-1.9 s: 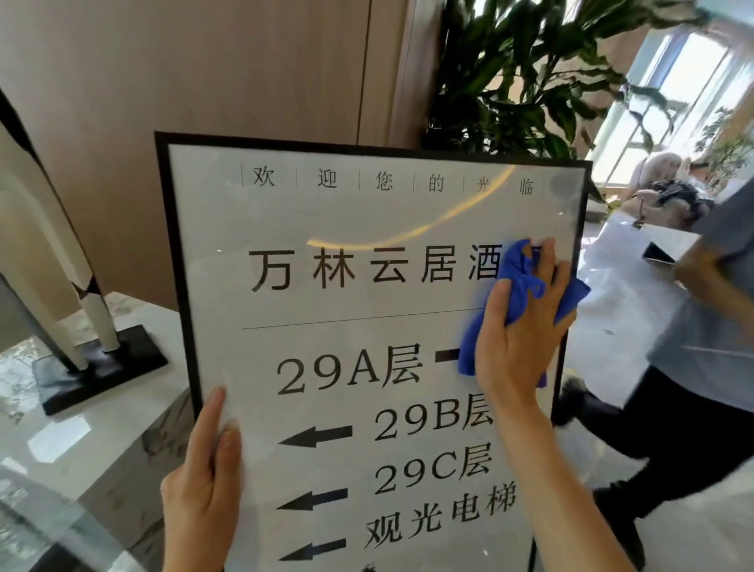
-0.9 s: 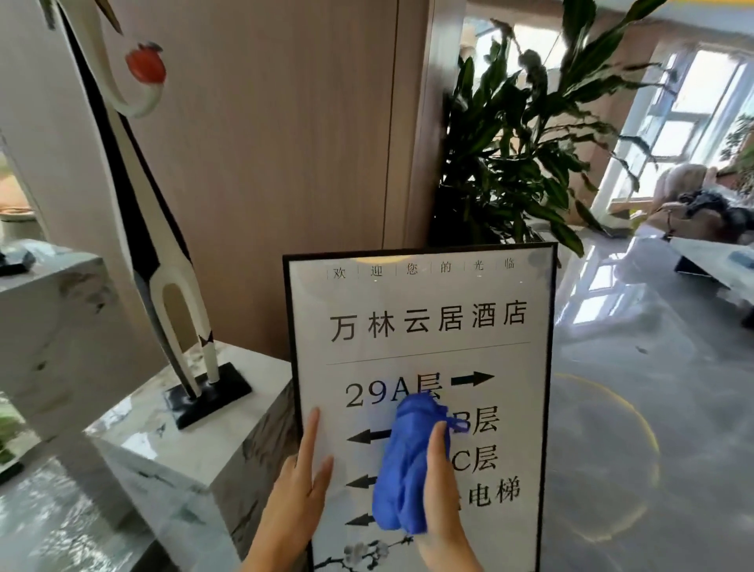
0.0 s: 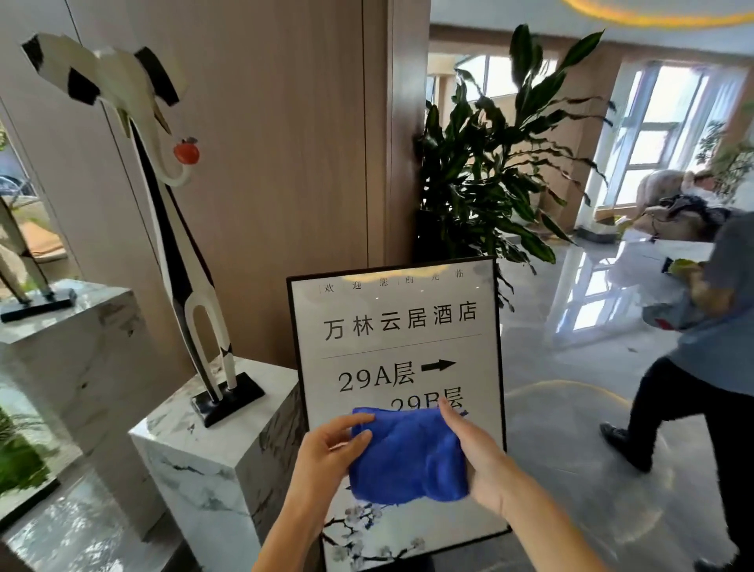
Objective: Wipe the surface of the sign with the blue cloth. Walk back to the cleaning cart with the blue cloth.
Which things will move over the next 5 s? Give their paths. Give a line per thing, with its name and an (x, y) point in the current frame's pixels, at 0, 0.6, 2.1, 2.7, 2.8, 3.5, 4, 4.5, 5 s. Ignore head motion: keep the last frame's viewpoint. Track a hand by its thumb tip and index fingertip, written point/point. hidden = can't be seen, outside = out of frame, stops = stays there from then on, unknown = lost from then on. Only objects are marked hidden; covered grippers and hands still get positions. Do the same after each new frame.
blue cloth: (408, 455) (437, 420) (441, 361) (505, 358) (522, 361) (676, 453) outside hidden hidden
left hand: (368, 435)/(376, 421) (406, 422)/(398, 389) (393, 349)/(394, 348) (455, 343)/(457, 337) (473, 346)/(478, 340) (603, 404)/(602, 398) outside unknown
right hand: (433, 397)/(407, 425) (463, 425)/(456, 388) (472, 347)/(474, 346) (539, 345)/(551, 345) (559, 349)/(568, 350) outside outside unknown

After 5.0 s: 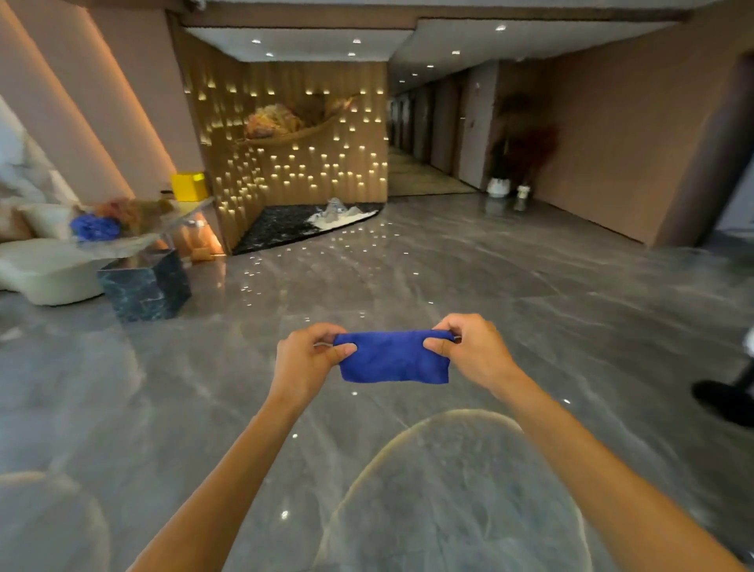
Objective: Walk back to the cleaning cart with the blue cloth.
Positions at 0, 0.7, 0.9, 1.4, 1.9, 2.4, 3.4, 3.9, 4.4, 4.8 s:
blue cloth: (394, 356) (591, 413) (683, 478) outside outside outside hidden hidden hidden hidden
left hand: (348, 349)/(348, 342) (538, 377)/(543, 369) (613, 424)/(626, 415) outside outside outside outside unknown
right hand: (428, 344)/(433, 344) (652, 427)/(656, 431) outside outside unknown

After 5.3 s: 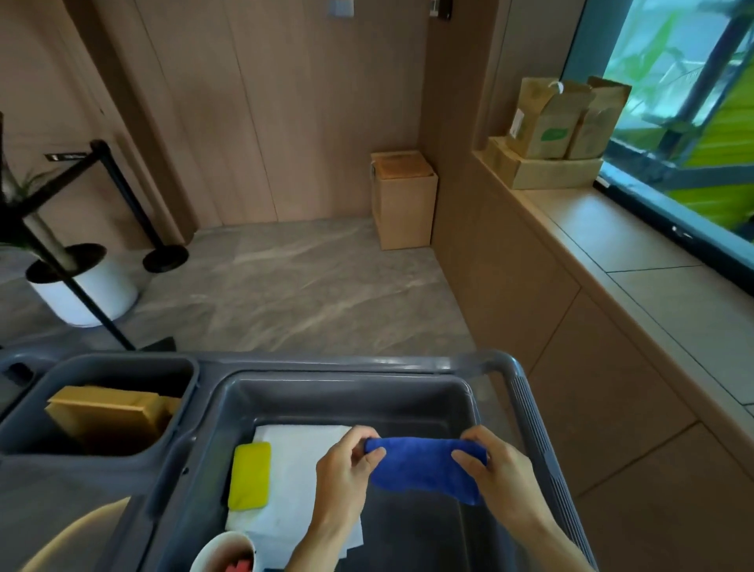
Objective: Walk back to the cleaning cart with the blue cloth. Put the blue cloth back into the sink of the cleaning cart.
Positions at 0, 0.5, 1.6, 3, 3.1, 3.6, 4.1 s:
blue cloth: (423, 467) (415, 466) (397, 480) stops
left hand: (378, 450)/(380, 447) (378, 463)/(380, 449) (367, 475)/(373, 457) (386, 493)/(391, 459) (394, 484)/(394, 453) (384, 486)/(380, 458) (379, 483)/(379, 455)
right hand: (458, 455)/(460, 455) (443, 457)/(444, 449) (423, 467)/(421, 464) (413, 476)/(410, 450) (410, 484)/(414, 454) (407, 486)/(416, 456) (408, 480)/(412, 451)

